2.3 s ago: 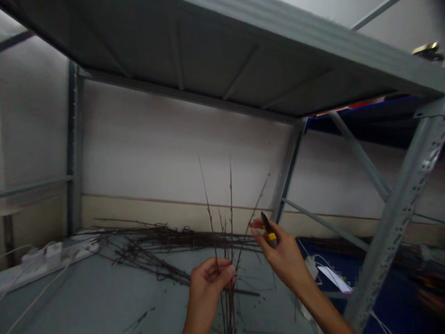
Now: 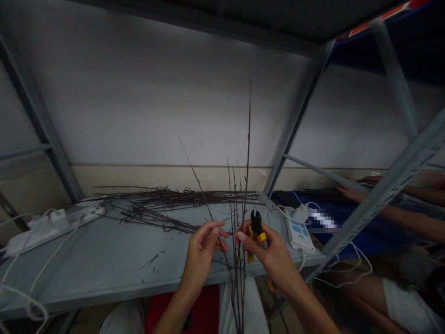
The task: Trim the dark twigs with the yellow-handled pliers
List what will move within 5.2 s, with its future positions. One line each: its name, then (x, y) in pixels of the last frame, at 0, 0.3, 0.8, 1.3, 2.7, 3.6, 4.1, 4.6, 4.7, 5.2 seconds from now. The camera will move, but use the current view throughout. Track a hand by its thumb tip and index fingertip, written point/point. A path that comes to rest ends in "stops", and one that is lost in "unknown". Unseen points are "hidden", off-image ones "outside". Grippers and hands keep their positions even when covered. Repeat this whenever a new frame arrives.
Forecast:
yellow-handled pliers: (259, 239) (257, 230) (260, 219) (258, 214) (257, 204) (250, 194) (255, 179) (260, 182) (261, 181) (271, 178)
dark branching twig: (236, 246) (236, 239) (237, 235) (236, 233) (230, 234) (225, 227) (225, 224) (229, 222) (229, 223) (224, 227)
left hand: (219, 227)/(224, 225) (219, 227)/(226, 226) (221, 228)/(228, 227) (239, 239)/(239, 236) (238, 226)/(237, 225) (233, 223)/(233, 221) (238, 227)/(236, 227) (240, 198)/(243, 198) (239, 196)/(241, 193) (243, 199)/(242, 196)
right hand: (239, 233)/(242, 232) (241, 223)/(242, 226) (240, 214)/(242, 214) (239, 211)/(240, 212) (242, 225)/(250, 202) (230, 195)/(232, 197) (233, 180)/(234, 183) (237, 181)/(239, 187) (240, 182)/(242, 187) (273, 180)/(269, 181)

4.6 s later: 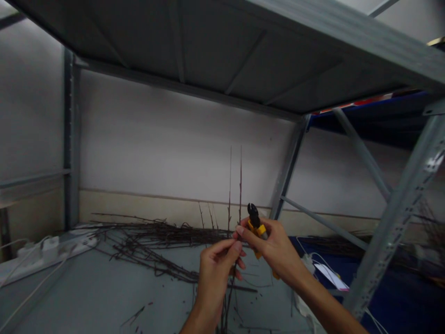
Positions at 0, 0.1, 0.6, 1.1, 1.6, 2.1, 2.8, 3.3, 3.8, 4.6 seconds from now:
yellow-handled pliers: (259, 229) (260, 228) (269, 225) (274, 222) (280, 200) (272, 203) (261, 201) (263, 202) (272, 203) (248, 224)
dark branching twig: (230, 269) (229, 271) (224, 275) (227, 268) (232, 257) (233, 263) (234, 271) (233, 271) (234, 273) (227, 274)
left hand: (240, 244)/(243, 243) (240, 241)/(241, 238) (243, 246)/(242, 241) (243, 244)/(242, 242) (250, 246)/(241, 232) (242, 216)/(246, 219) (247, 226)/(248, 237) (238, 221)/(240, 218) (231, 225)/(230, 220) (232, 232)/(232, 227)
right hand: (238, 226)/(239, 232) (241, 227)/(242, 232) (270, 227)/(267, 228) (255, 220)/(262, 228) (255, 198)/(258, 200) (246, 214)/(249, 197) (247, 207)/(246, 193) (244, 197)/(244, 205) (254, 199)/(255, 201) (245, 220)/(240, 217)

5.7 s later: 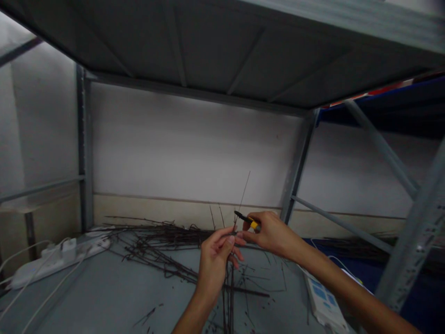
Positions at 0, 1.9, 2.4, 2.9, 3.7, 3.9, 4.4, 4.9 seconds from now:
yellow-handled pliers: (253, 225) (232, 225) (248, 242) (268, 261) (254, 211) stops
dark branching twig: (229, 278) (221, 263) (223, 263) (220, 269) (219, 271) stops
left hand: (234, 235)/(235, 228) (207, 224)/(197, 209) (224, 205)/(228, 207) (229, 213)/(232, 211) (231, 220)/(237, 217) (230, 220)/(236, 217) stops
right hand: (240, 231)/(246, 232) (217, 221)/(219, 228) (231, 234)/(234, 244) (262, 247)/(259, 251) (246, 212)/(245, 200) (248, 209)/(247, 205) (247, 207)/(255, 211) (248, 208)/(254, 209)

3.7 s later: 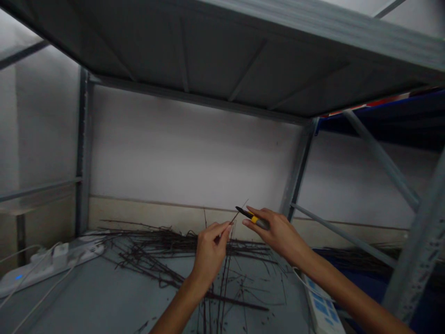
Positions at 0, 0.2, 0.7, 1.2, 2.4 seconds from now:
left hand: (230, 228)/(236, 225) (230, 228)/(236, 226) (230, 228)/(234, 223) (228, 228)/(233, 226) (221, 228)/(227, 228)
right hand: (246, 220)/(245, 207) (248, 218)/(247, 213) (247, 215)/(255, 219) (248, 216)/(254, 217) (240, 218)/(245, 225)

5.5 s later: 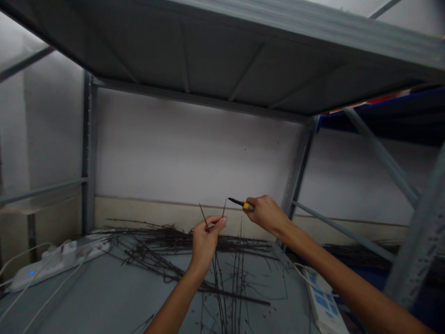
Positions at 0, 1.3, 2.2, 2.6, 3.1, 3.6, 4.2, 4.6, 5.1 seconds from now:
yellow-handled pliers: (246, 205) (247, 233) (254, 230) (253, 227) (253, 227) (250, 220) (245, 198) (254, 198) (259, 198)
dark branching twig: (222, 280) (229, 259) (226, 276) (226, 278) (224, 277) (228, 268) (230, 258) (227, 259) (225, 266)
left hand: (226, 219)/(224, 220) (227, 209)/(225, 210) (240, 224)/(238, 226) (242, 228)/(240, 229) (241, 228)/(239, 229) (236, 220)/(236, 226) (235, 216)/(230, 208) (238, 219)/(237, 220) (239, 223)/(236, 223)
right hand: (247, 209)/(247, 213) (232, 237)/(236, 237) (245, 240)/(254, 229) (247, 232)/(256, 232) (247, 230)/(254, 232) (240, 218)/(246, 227) (231, 199)/(233, 203) (241, 201)/(244, 201) (249, 206)/(255, 197)

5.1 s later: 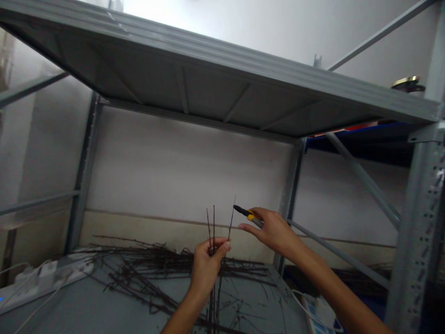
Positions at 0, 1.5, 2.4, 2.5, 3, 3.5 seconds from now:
yellow-handled pliers: (251, 216) (244, 232) (250, 244) (251, 244) (253, 252) (246, 250)
dark branching twig: (216, 290) (216, 302) (220, 297) (217, 298) (208, 307) (207, 308)
left hand: (231, 243)/(228, 243) (213, 236)/(212, 239) (240, 261)/(234, 251) (239, 261)/(234, 253) (229, 258)/(224, 248) (230, 259)/(227, 250)
right hand: (241, 225)/(247, 215) (232, 235)/(241, 243) (233, 251)/(240, 252) (233, 252)/(240, 252) (242, 264)/(249, 260) (236, 256)/(245, 260)

